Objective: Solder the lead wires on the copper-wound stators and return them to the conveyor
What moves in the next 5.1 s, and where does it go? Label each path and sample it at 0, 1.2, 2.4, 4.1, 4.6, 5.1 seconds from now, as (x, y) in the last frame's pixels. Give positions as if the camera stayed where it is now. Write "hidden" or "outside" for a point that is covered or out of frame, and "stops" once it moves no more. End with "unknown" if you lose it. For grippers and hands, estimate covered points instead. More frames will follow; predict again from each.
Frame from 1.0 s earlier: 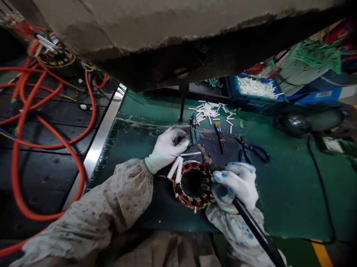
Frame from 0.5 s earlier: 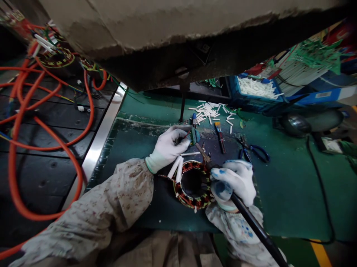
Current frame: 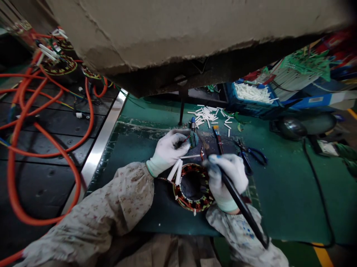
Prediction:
black soldering iron: hidden (232, 185) (210, 145) hidden hidden (229, 167)

